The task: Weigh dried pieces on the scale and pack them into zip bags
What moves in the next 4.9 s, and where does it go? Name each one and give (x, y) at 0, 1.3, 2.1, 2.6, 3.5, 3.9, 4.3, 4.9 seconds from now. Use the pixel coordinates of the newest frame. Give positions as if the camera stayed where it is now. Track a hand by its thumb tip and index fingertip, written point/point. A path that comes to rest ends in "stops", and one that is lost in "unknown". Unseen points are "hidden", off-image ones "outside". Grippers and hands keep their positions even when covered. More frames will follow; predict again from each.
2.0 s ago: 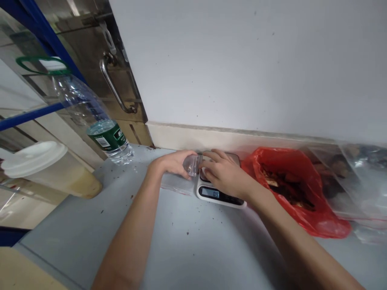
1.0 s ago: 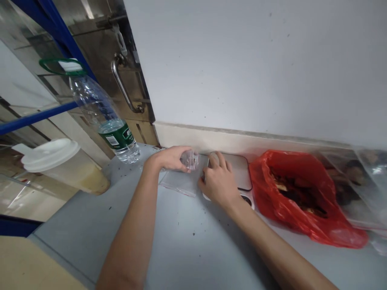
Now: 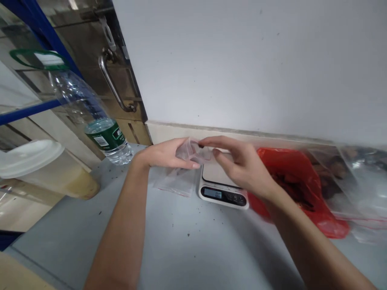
small clear zip bag: (192, 153) (256, 154) (278, 176) (266, 171) outside outside stops
left hand: (201, 167)/(203, 148) (241, 129)/(231, 134) (262, 146)/(253, 166) (239, 143)/(229, 161) outside (345, 187)/(328, 198) (302, 173)/(290, 185) (261, 181)/(260, 187)
right hand: (211, 156)/(195, 150) (273, 131)/(273, 143) (264, 150)/(273, 163) (285, 156)/(289, 164) outside outside/(377, 153) outside/(376, 139) (273, 184)/(265, 181)

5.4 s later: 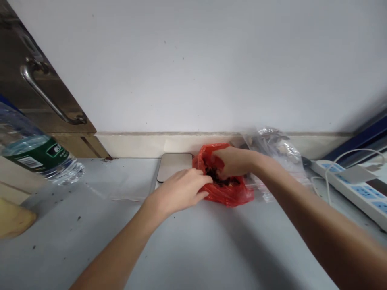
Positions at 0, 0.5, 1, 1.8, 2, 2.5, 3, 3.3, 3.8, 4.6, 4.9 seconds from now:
small clear zip bag: (124, 188) (124, 188) (124, 188) (124, 188) (124, 188) (124, 188) (124, 188) (124, 188) (124, 188) (124, 188) (126, 196)
red plastic bag of dried pieces: (224, 177) (214, 171) (221, 173) (210, 175) stops
handful of brown dried pieces: hidden hidden hidden hidden (217, 153) (171, 163) (173, 167) stops
left hand: (203, 192)/(210, 194) (201, 174)/(199, 183) (200, 188)/(202, 199) (175, 167)/(182, 165) (162, 168)/(165, 164) (152, 176)/(156, 168) (152, 178)/(154, 173) (174, 203)/(168, 190) (176, 174)/(170, 176) (137, 204)/(134, 191) (134, 201)/(140, 192)
right hand: (225, 177)/(223, 175) (234, 194)/(229, 190) (241, 205)/(246, 199) (223, 168)/(215, 171) (223, 165)/(212, 165) (175, 169)/(162, 162) (195, 154)/(188, 151) (209, 177)/(206, 172) (214, 169)/(209, 172) (174, 162)/(171, 153) (183, 150)/(179, 147)

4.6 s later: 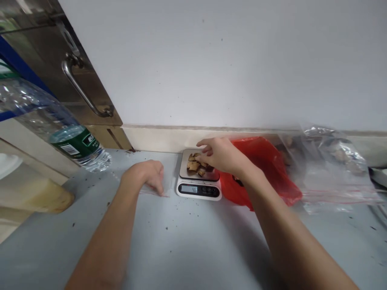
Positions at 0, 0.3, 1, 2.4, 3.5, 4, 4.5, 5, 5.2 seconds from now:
small clear zip bag: (155, 188) (155, 188) (156, 181) (165, 172) (187, 158) (165, 164) (166, 166) (166, 172) (169, 173)
left hand: (161, 196)/(158, 184) (158, 193)/(164, 185) (159, 189)/(166, 176) (170, 169)/(175, 163) (203, 185)/(198, 126) (187, 168)/(176, 147) (186, 171)/(177, 149) (185, 177)/(180, 161) (188, 179)/(183, 163)
right hand: (199, 158)/(195, 148) (211, 145)/(206, 141) (231, 161)/(226, 161) (217, 159)/(213, 159) (185, 153)/(192, 150) (198, 163)/(202, 154) (212, 144)/(209, 146) (251, 165)/(245, 170) (238, 168)/(234, 172)

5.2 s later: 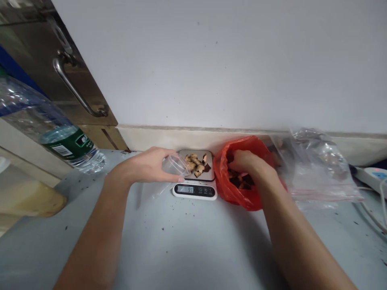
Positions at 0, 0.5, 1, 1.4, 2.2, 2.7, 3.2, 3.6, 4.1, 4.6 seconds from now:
left hand: (184, 179)/(179, 164) (184, 179)/(180, 166) (182, 179)/(180, 165) (183, 179)/(179, 163) (182, 179)/(177, 160) (180, 178)/(174, 159) (176, 178)/(171, 157) (179, 180)/(176, 162) (187, 177)/(185, 160) (182, 181)/(177, 159)

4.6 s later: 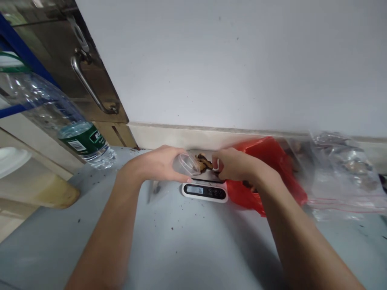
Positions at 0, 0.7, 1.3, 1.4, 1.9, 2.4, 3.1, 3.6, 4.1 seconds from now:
small clear zip bag: (178, 169) (169, 169) (178, 171) (178, 170) (175, 163) (170, 173) (178, 159) (213, 160) (212, 167)
handful of brown dried pieces: (204, 164) (201, 160) (206, 159) (200, 159) (165, 181) (153, 180) (171, 177) (215, 173) (212, 182)
left hand: (194, 181)/(187, 158) (184, 177)/(177, 154) (193, 182)/(188, 160) (196, 181)/(191, 158) (188, 170)/(185, 146) (171, 184)/(177, 168) (180, 159)/(186, 128) (192, 139)/(190, 133) (214, 139)/(210, 144)
right hand: (225, 176)/(217, 174) (195, 168)/(198, 151) (207, 167)/(202, 167) (202, 169)/(192, 165) (202, 151)/(189, 139) (206, 167)/(193, 167) (193, 159)/(197, 162) (216, 146)/(220, 138) (208, 146)/(215, 156)

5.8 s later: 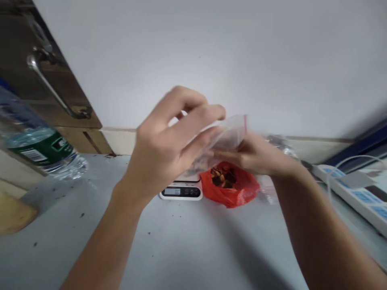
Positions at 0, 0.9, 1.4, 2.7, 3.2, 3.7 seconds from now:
small clear zip bag: (219, 143) (286, 150) (278, 150) (290, 166) stops
red plastic bag of dried pieces: (229, 180) (229, 180) (229, 180) (229, 174) (225, 172) (226, 168)
handful of brown dried pieces: (203, 162) (283, 147) (274, 150) hidden hidden hidden
pile of filled clear zip bags: (277, 157) (277, 157) (285, 169) (301, 177) stops
left hand: (214, 122)/(217, 127) (267, 182)/(260, 167) (278, 181)/(276, 167) (212, 190)/(219, 189) (204, 176)/(205, 187) (207, 181)/(209, 184)
right hand: (208, 150)/(205, 153) (299, 145)/(275, 134) (293, 153)/(281, 138) (241, 156)/(235, 157) (238, 162)/(229, 160) (253, 150)/(244, 147)

